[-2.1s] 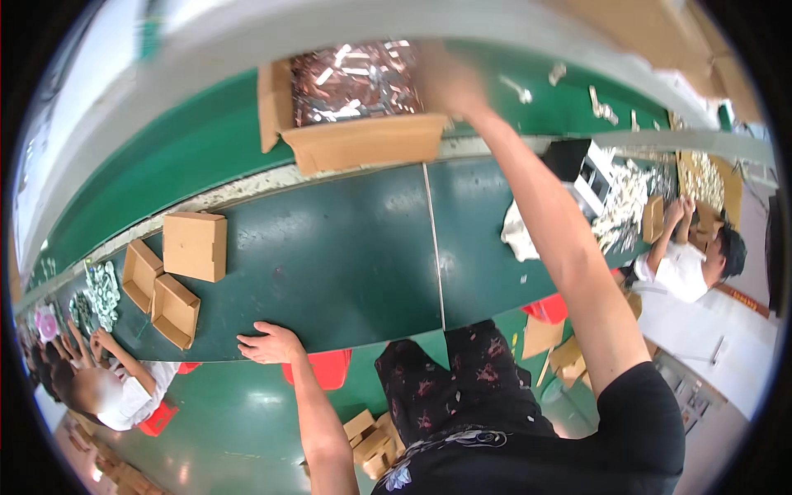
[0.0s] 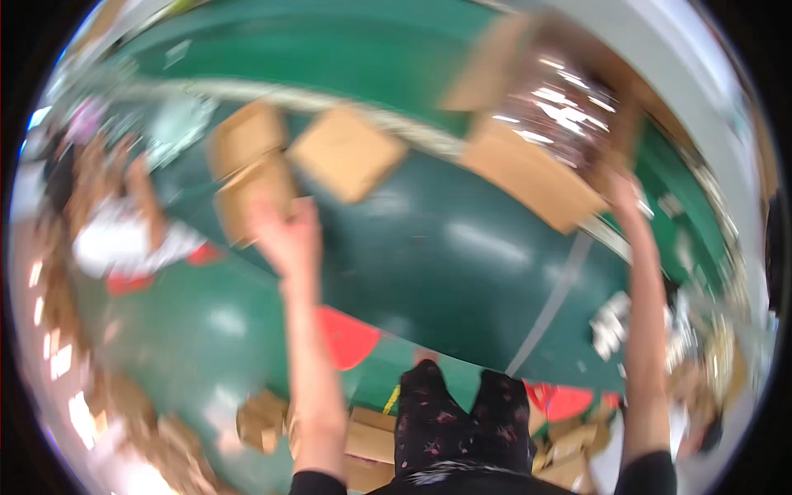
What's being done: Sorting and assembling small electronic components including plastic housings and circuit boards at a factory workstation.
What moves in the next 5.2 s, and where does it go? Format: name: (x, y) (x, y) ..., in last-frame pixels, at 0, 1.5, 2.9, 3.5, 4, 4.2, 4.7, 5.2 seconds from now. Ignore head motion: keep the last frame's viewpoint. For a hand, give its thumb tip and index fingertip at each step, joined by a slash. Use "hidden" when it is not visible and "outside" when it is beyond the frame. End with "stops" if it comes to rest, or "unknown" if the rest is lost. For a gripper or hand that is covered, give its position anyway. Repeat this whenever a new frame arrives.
large cardboard box of shiny metallic parts: (557, 118) (593, 147) (497, 300) (488, 304) stops
small open cardboard box with hinged lid: (252, 167) (252, 167) (252, 167) (252, 167) (234, 172) (242, 179) (250, 174) (233, 148)
bunch of white plastic fan housings: hidden hidden (621, 191) (624, 170) (585, 137) stops
left hand: (303, 199)/(264, 185) (324, 195)/(274, 163) (430, 350)/(404, 316) (359, 311)/(341, 292) (259, 178)/(249, 153) (252, 176)/(250, 172) (268, 184)/(268, 170) (257, 170)/(257, 149)
right hand: (607, 163)/(601, 167) (644, 204)/(643, 193) (606, 222)/(621, 207) (603, 207)/(611, 179) (579, 241)/(580, 225) stops

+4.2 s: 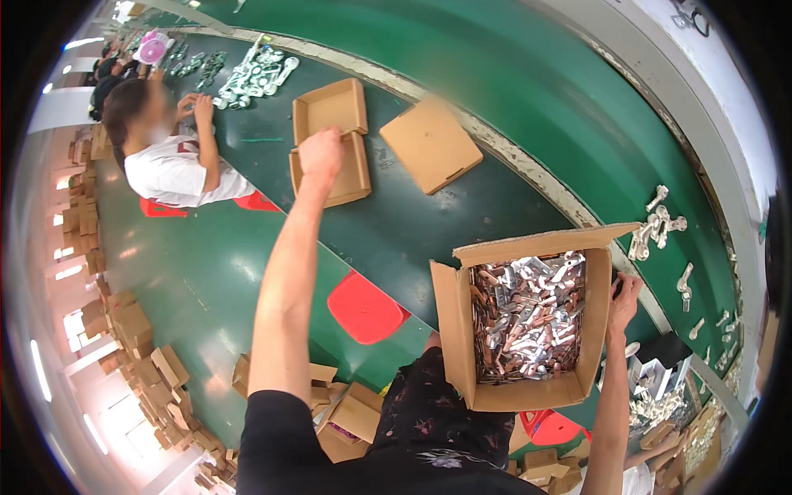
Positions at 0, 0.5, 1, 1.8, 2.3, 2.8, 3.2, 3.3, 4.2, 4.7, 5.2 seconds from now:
small open cardboard box with hinged lid: (330, 140) (348, 142) (338, 118) (547, 95) (566, 130) (523, 68) stops
shallow square cardboard tray: (431, 145) (431, 145) (431, 145) (431, 145) (431, 145) (441, 151) (446, 180) (428, 181) (387, 401) (534, 331) (534, 331)
left hand: (339, 139)/(337, 135) (355, 152)/(358, 139) (350, 136)/(355, 116) (601, 102)/(596, 93) (608, 137)/(611, 129) (468, 150)/(451, 97) (448, 195)/(425, 127) (435, 190)/(405, 139) (371, 343)/(382, 320) (512, 377)/(539, 352) (458, 398)/(445, 383)

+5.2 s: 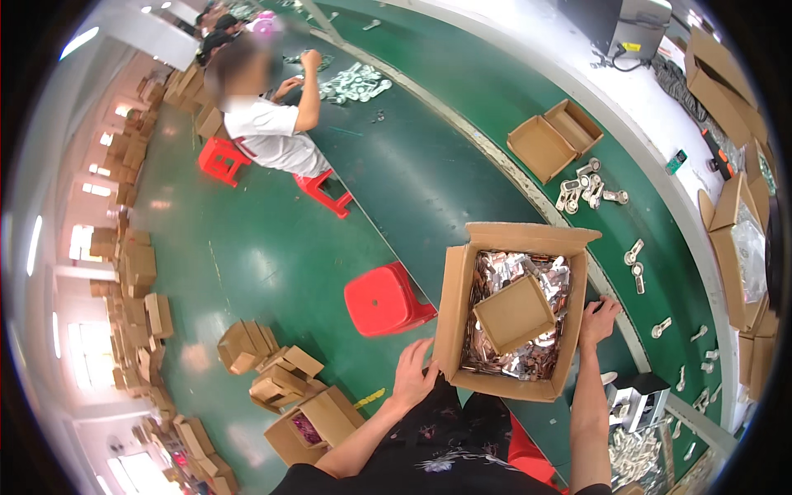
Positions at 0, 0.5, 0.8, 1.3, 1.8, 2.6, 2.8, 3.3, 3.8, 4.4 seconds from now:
left hand: (439, 362)/(431, 340) (411, 409)/(408, 401) (363, 419)/(363, 417) (322, 402)/(326, 402) (318, 392)/(323, 392) (293, 307)/(295, 308) (289, 290)/(292, 292) (290, 219)/(294, 219) (306, 197)/(309, 197) (302, 206)/(304, 207)
right hand: (599, 301)/(604, 297) (601, 308)/(609, 296) (601, 362)/(605, 356) (471, 436)/(469, 434) (431, 388)/(438, 384) (421, 258)/(425, 254) (424, 250)/(427, 247) (378, 188)/(383, 187) outside outside

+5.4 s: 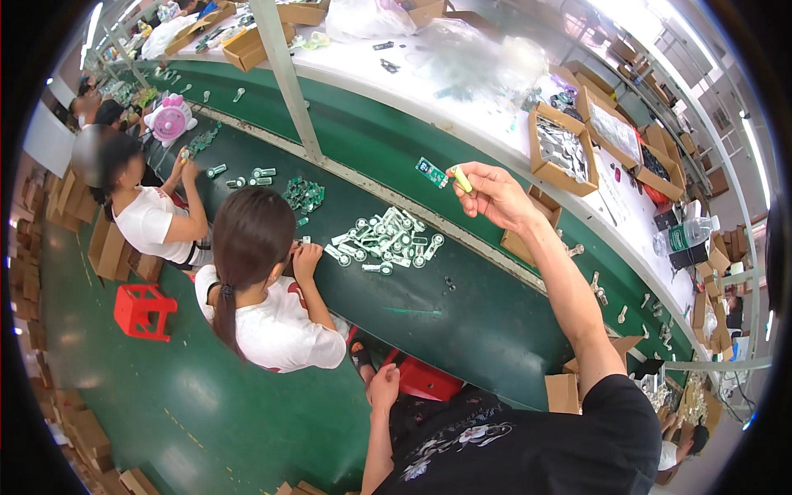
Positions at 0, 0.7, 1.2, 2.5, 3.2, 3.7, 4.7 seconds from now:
small circuit board wired to a lime-green battery: (445, 174) (474, 273) (481, 282) (451, 281) (448, 274) (443, 276) (452, 282)
red plastic stool: (427, 379) (419, 403) hidden hidden hidden hidden hidden
left hand: (397, 368)/(393, 364) (430, 361)/(425, 353) (438, 350)/(435, 338) (440, 278)/(441, 276) (434, 268)/(436, 269) (430, 269)/(433, 270) (446, 280)/(447, 279)
right hand: (469, 174)/(449, 171) (489, 281)/(480, 275) (496, 291)/(488, 283) (467, 284)/(458, 278) (468, 279)/(460, 272) (470, 273)/(469, 271) (507, 267)/(509, 266)

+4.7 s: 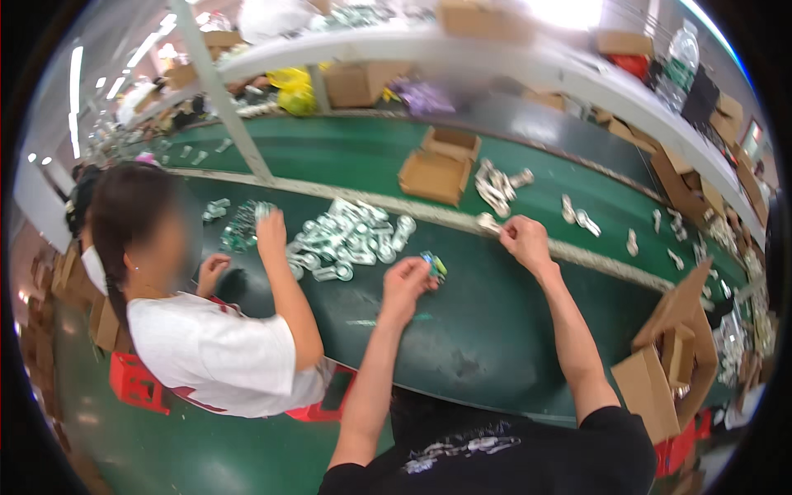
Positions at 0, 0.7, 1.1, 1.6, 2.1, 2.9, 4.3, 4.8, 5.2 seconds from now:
small circuit board wired to a lime-green battery: (434, 265) (469, 266) (508, 295) (503, 302) (500, 303) (517, 307) (507, 303) stops
white plastic fan housing: (491, 225) (497, 254) (501, 275) stops
bunch of white plastic fan housings: (499, 186) (499, 186) (494, 179) (497, 195) (575, 334) stops
small bunch of white plastic fan housings: (578, 215) (578, 215) (578, 215) (578, 215) (578, 215) (556, 205) (568, 294) stops
left hand: (425, 263)/(428, 262) (461, 262)/(462, 261) (505, 294)/(504, 294) (494, 292)/(490, 291) (489, 292)/(484, 289) (508, 300)/(504, 298) (501, 295)/(491, 295) (367, 199)/(331, 190) (488, 296)/(489, 265)
right hand: (505, 234)/(508, 232) (481, 276)/(476, 268) (479, 200)/(481, 178) (489, 205)/(477, 188) (547, 215)/(551, 217) (540, 197)/(544, 189) (566, 267)/(558, 263) (540, 263)/(534, 245) (548, 284)/(546, 266)

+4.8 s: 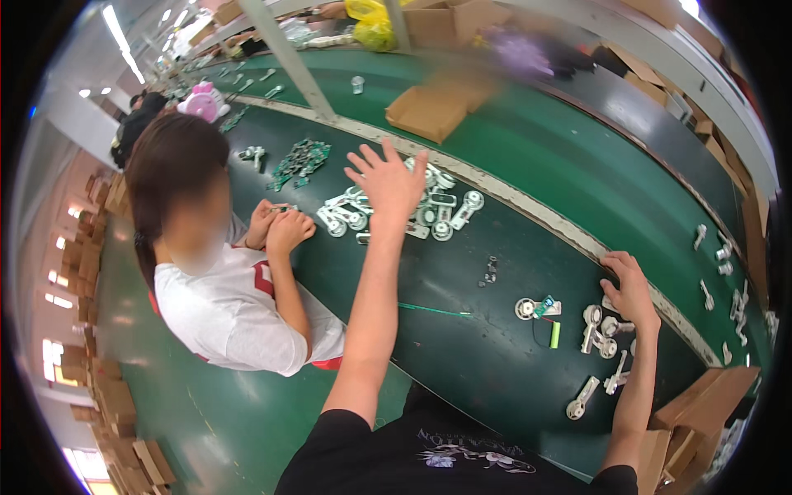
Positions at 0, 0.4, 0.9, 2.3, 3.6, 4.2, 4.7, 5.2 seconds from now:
small circuit board wired to a lime-green battery: (549, 321) (549, 321) (547, 315) (535, 313) (537, 330) (541, 322) (534, 320) (530, 317)
white plastic fan housing: (536, 308) (536, 308) (554, 313) (544, 320) stops
left hand: (431, 159)/(391, 140) (540, 306)/(552, 272) (537, 317)/(537, 297) (528, 313)/(533, 296) (537, 319)/(542, 307) (536, 321)/(539, 303) (528, 317)/(530, 302) (521, 309)/(523, 294)
right hand: (607, 285)/(607, 263) (607, 312)/(612, 291) (554, 336)/(566, 324) (555, 314)/(559, 308) (570, 327)/(573, 318) (558, 323)/(560, 318) (592, 255)/(597, 240) (649, 188)/(655, 176)

